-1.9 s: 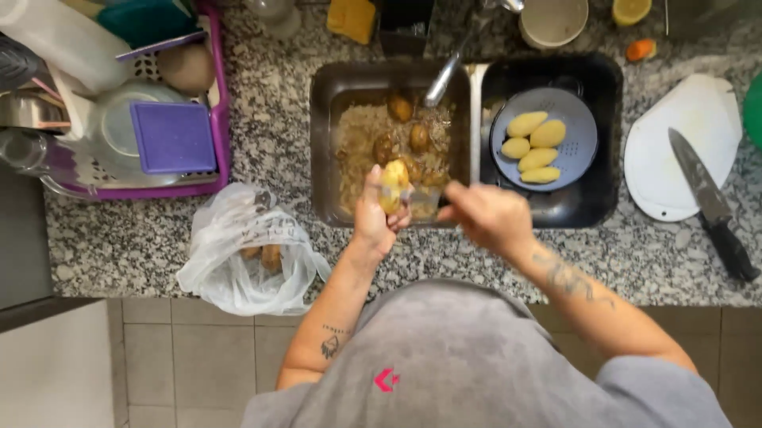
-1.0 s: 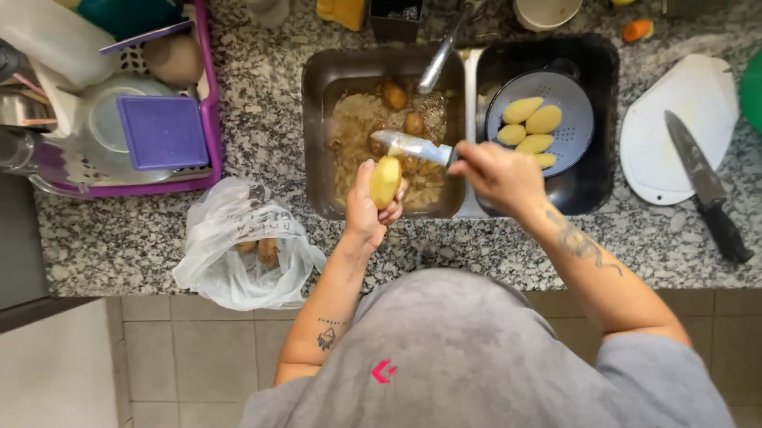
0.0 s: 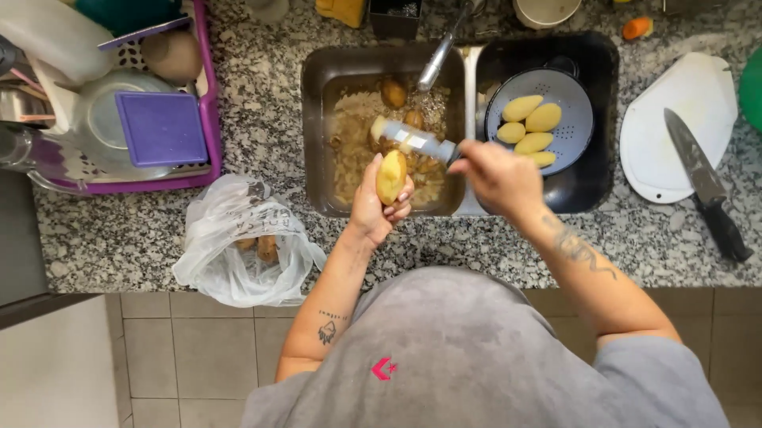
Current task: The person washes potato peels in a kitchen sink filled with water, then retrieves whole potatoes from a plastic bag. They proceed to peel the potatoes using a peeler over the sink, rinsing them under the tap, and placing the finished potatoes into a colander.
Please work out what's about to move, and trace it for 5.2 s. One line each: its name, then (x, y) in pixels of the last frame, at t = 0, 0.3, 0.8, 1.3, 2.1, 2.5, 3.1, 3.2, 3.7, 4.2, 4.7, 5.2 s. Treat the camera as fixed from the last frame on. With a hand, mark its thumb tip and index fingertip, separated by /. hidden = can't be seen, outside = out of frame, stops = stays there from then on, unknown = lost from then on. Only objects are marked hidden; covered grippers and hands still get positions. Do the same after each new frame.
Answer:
black-handled metal peeler: (426, 144) (447, 133) (419, 175) (451, 134) (425, 154) (433, 130) (423, 167) (435, 140) (413, 197) (427, 173) (442, 131) (446, 121)
left hand: (380, 151)/(406, 176) (382, 151)/(406, 178) (375, 153)/(407, 176) (375, 151)/(404, 176) (376, 153)/(409, 169) (375, 150)/(405, 170) (384, 160)/(407, 174) (384, 159)/(407, 174) (361, 149)/(404, 161) (368, 155)/(408, 170) stops
right hand: (455, 171)/(459, 153) (463, 162)/(467, 143) (444, 192)/(449, 172) (469, 163)/(478, 143) (456, 176)/(461, 158) (455, 166)/(461, 146) (463, 169)/(462, 153) (464, 165)/(463, 149) (440, 208)/(445, 186) (462, 177)/(461, 162) (456, 165)/(464, 146) (464, 158)/(471, 139)

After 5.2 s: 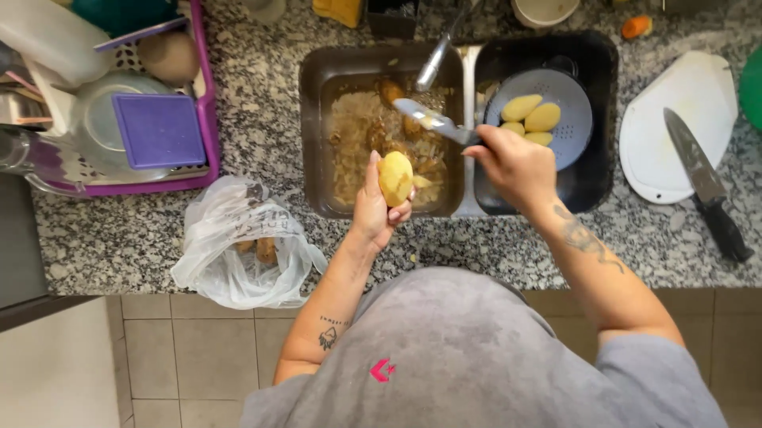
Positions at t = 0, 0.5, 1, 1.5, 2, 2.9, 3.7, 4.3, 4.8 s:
black-handled metal peeler: (443, 125) (411, 183) (415, 181) (430, 117) (446, 116) (460, 79) (482, 82) (490, 90) (514, 147)
peeled yellow potato: (395, 178) (392, 170) (397, 172) (397, 175) (420, 131) (419, 109) (433, 112) (443, 118) (514, 134)
left hand: (368, 156)/(408, 183) (365, 149)/(407, 172) (370, 150)/(409, 184) (377, 149)/(411, 178) (431, 99)/(426, 109) (399, 84)/(417, 101) (419, 75)/(420, 91) (422, 84)/(425, 82) (420, 96)/(434, 92)
right hand: (461, 161)/(468, 143) (444, 193)/(449, 174) (456, 181)/(455, 167) (447, 132)/(457, 121) (450, 130)/(454, 108) (411, 107)/(446, 102) (433, 104)/(460, 106) (442, 125)/(468, 109) (506, 168)/(520, 161)

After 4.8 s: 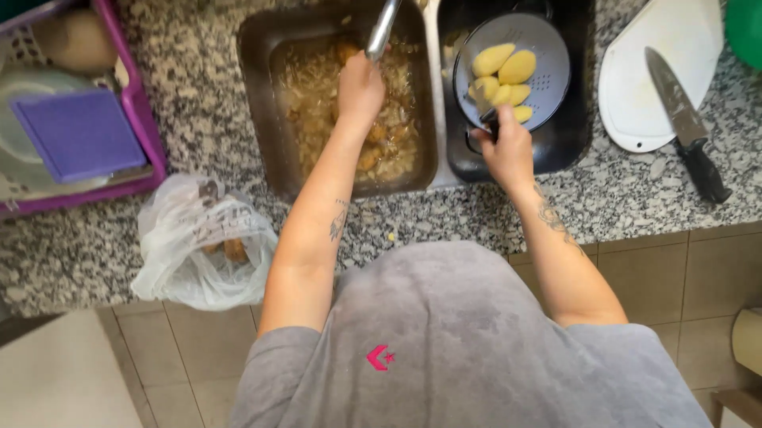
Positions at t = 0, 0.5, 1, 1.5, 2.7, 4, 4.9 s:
black-handled metal peeler: (482, 109) (408, 230) (328, 56) (417, 62) (384, 134) (398, 107) (381, 154)
peeled yellow potato: (483, 92) (477, 110) stops
brown-skinned potato: (375, 95) (375, 95) hidden hidden (350, 160) (350, 164) (355, 173)
left hand: (372, 63)/(389, 55) (354, 101)/(355, 95) (358, 127)/(356, 123) (397, 91)/(375, 82) (381, 173)/(349, 146) (377, 178)/(343, 141) (383, 193)/(363, 145)
right hand: (476, 134)/(490, 125) (395, 250)/(407, 235) (342, 84)/(351, 64) (426, 83)/(431, 68) (420, 156)/(416, 134) (432, 136)/(434, 110) (424, 154)/(416, 133)

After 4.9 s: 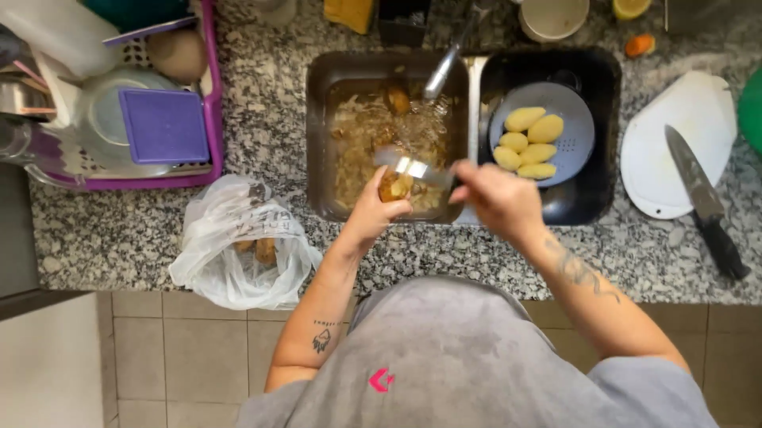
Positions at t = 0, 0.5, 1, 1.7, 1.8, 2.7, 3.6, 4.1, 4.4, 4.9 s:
black-handled metal peeler: (423, 171) (441, 140) (436, 163) (431, 151) (438, 144) (426, 170) (421, 178) (415, 198) (424, 182) (432, 145)
brown-skinned potato: (395, 185) (399, 177) (396, 187) (394, 182) (395, 187) (395, 185) (408, 173) (404, 176) (399, 178) (398, 182)
left hand: (418, 207)/(406, 163) (416, 208)/(406, 163) (410, 210)/(401, 166) (405, 207)/(397, 174) (402, 208)/(400, 176) (421, 206)/(401, 160) (413, 208)/(416, 158) (430, 210)/(415, 164) (420, 216)/(406, 166) (416, 216)/(407, 171)
right hand: (461, 176)/(458, 156) (470, 169)/(473, 147) (465, 181)/(465, 158) (464, 175)/(460, 157) (467, 169)/(467, 148) (452, 191)/(452, 168) (451, 198)/(451, 174) (446, 212)/(446, 187) (462, 183)/(458, 164) (464, 169)/(468, 148)

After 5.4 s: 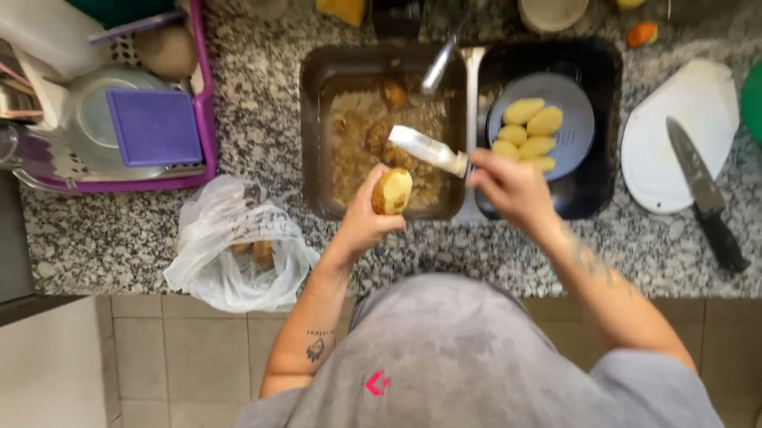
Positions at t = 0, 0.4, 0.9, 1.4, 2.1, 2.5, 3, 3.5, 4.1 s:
black-handled metal peeler: (435, 152) (431, 151) (405, 196) (416, 148) (416, 162) (445, 122) (449, 130) (436, 141) (425, 157)
brown-skinned potato: (392, 191) (395, 183) (389, 171) (390, 180) (388, 175) (397, 178) (396, 185) (392, 184) (397, 178)
left hand: (408, 224)/(402, 178) (409, 222)/(405, 178) (401, 204)/(393, 163) (401, 205)/(398, 175) (420, 202)/(388, 155) (414, 213)/(407, 169) (413, 212)/(404, 172) (407, 212)/(397, 174) (423, 208)/(397, 163)
right hand: (467, 174)/(463, 154) (463, 179)/(457, 160) (442, 201)/(440, 179) (450, 174)/(453, 149) (443, 186)/(444, 163) (466, 161)/(464, 143) (468, 163)/(467, 142) (462, 171)/(460, 150) (453, 182)/(451, 159)

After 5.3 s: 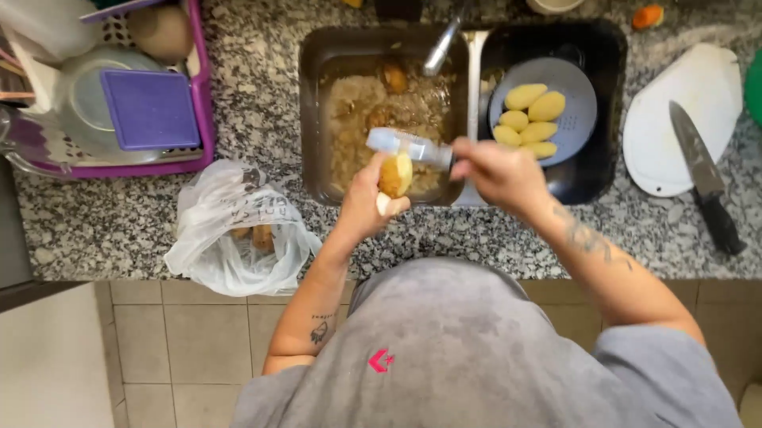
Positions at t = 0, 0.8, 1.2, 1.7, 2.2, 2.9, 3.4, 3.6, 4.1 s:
black-handled metal peeler: (419, 150) (445, 140) (423, 164) (429, 147) (460, 125) (430, 116) (485, 147) (492, 140) (475, 130)
brown-skinned potato: (395, 174) (401, 187) (401, 179) (402, 134) (424, 98) (424, 98) (425, 99) (426, 103) (416, 115)
left hand: (414, 209)/(402, 170) (405, 205)/(404, 174) (430, 207)/(412, 160) (417, 195)/(408, 168) (401, 123)/(403, 115) (398, 77)/(415, 90) (435, 96)/(427, 85) (434, 100)/(417, 97) (424, 102)/(420, 100)
right hand: (459, 173)/(454, 152) (474, 163)/(468, 140) (455, 182)/(453, 157) (456, 178)/(457, 149) (478, 151)/(484, 136) (434, 141)/(438, 119) (498, 173)/(501, 153) (503, 170)/(507, 148) (499, 156)/(499, 141)

